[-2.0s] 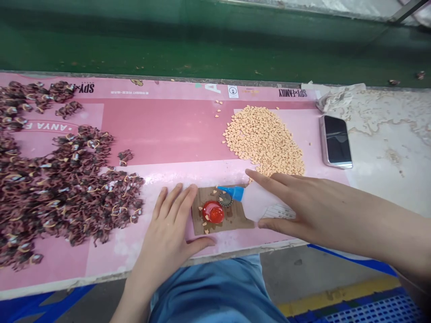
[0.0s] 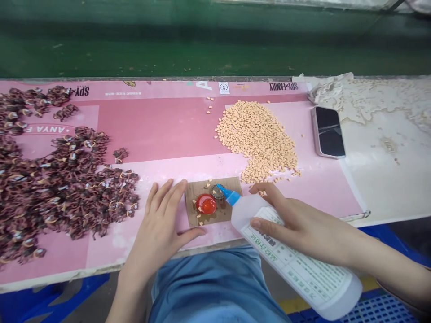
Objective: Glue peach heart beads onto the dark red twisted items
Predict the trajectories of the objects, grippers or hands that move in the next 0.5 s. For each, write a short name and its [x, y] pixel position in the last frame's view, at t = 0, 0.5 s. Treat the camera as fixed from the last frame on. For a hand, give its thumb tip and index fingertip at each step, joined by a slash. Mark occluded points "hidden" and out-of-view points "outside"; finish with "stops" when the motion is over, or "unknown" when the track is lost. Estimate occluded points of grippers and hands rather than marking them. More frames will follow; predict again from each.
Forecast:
white glue bottle with blue nozzle: [293, 254] [301, 261]
right hand: [251, 213]/[249, 201] [252, 224]/[251, 203]

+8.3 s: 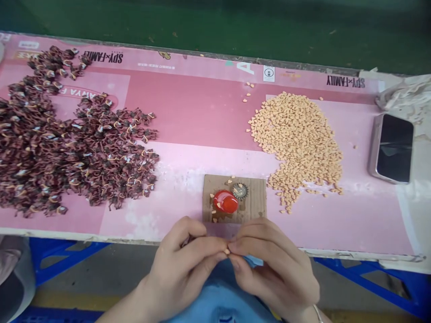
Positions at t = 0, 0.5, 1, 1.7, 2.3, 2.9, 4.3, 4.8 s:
dark red twisted item: hidden hidden hidden [206, 229] [216, 237] [219, 246] hidden [272, 22]
peach heart bead: [227, 252] [244, 223] [240, 202] [241, 202] [240, 225] [223, 236] hidden hidden
left hand: [218, 251]/[226, 250] [208, 234]/[220, 229] [189, 224]/[201, 219] [202, 227]/[203, 234] [209, 234]/[210, 246] [208, 241]/[214, 251] [192, 26]/[186, 11] [127, 94]/[124, 82]
right hand: [232, 242]/[232, 256] [243, 217]/[243, 228] [246, 201]/[242, 208] [245, 201]/[243, 210] [242, 218]/[239, 230] [228, 227]/[225, 238] unknown

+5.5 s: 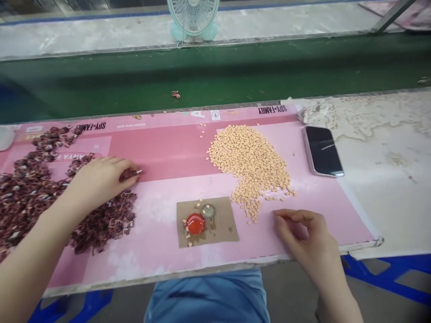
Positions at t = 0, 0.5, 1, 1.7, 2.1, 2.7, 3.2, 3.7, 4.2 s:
dark red twisted item: [131, 172] hidden hidden [160, 246] [149, 247] [151, 265] [148, 263] [163, 250] hidden
peach heart bead: hidden hidden [218, 249] [207, 228] [206, 224] [190, 260] [178, 278] hidden hidden
left hand: [141, 172]/[133, 173] [131, 229]/[150, 209] [182, 260]/[189, 264] [165, 255]/[178, 227] [160, 256]/[165, 228] [165, 285]/[164, 263] [161, 282]/[162, 278] [167, 264]/[180, 254] [151, 99]/[148, 98]
right hand: [275, 218]/[287, 218] [263, 204]/[268, 205] [226, 241]/[246, 259] [212, 232]/[226, 241] [211, 228]/[223, 237] [196, 259]/[215, 268] [181, 270]/[208, 294] [227, 239]/[231, 242] [289, 211]/[307, 219]

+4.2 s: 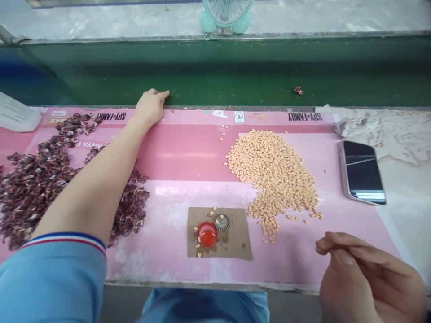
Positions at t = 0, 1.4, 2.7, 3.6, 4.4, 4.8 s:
dark red twisted item: hidden hidden hidden [179, 267] [189, 244] [172, 141]
peach heart bead: hidden hidden [221, 259] [208, 266] hidden hidden
right hand: [323, 240]/[346, 254] [294, 238]/[308, 248] [222, 252]/[219, 262] [215, 255]/[207, 266] [228, 249]/[211, 229] unknown

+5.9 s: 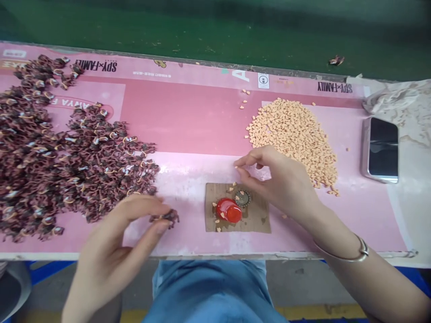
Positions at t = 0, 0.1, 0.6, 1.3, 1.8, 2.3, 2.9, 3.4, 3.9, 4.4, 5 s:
dark red twisted item: [168, 217] [190, 233] [254, 274] [253, 271] [244, 273] [245, 266] [262, 262] [254, 261] [234, 262] hidden hidden
peach heart bead: [236, 167] [240, 170] [262, 272] [257, 267] [263, 259] [267, 257] [271, 255] [262, 255] [248, 260] [245, 259] [245, 265]
left hand: [158, 218]/[166, 214] [181, 228]/[194, 229] [263, 266]/[254, 276] [265, 256]/[252, 271] [255, 262]/[254, 269] [261, 262]/[255, 272] [272, 265]/[272, 265] [259, 259]/[267, 268] [245, 259]/[249, 274] [236, 255]/[242, 269] [234, 258]/[240, 278]
right hand: [243, 167]/[245, 170] [247, 176]/[260, 178] [255, 254]/[319, 306] [258, 257]/[247, 261] [263, 258]/[251, 269] [269, 265]/[253, 276] [270, 255]/[320, 275] [253, 262]/[274, 257] unknown

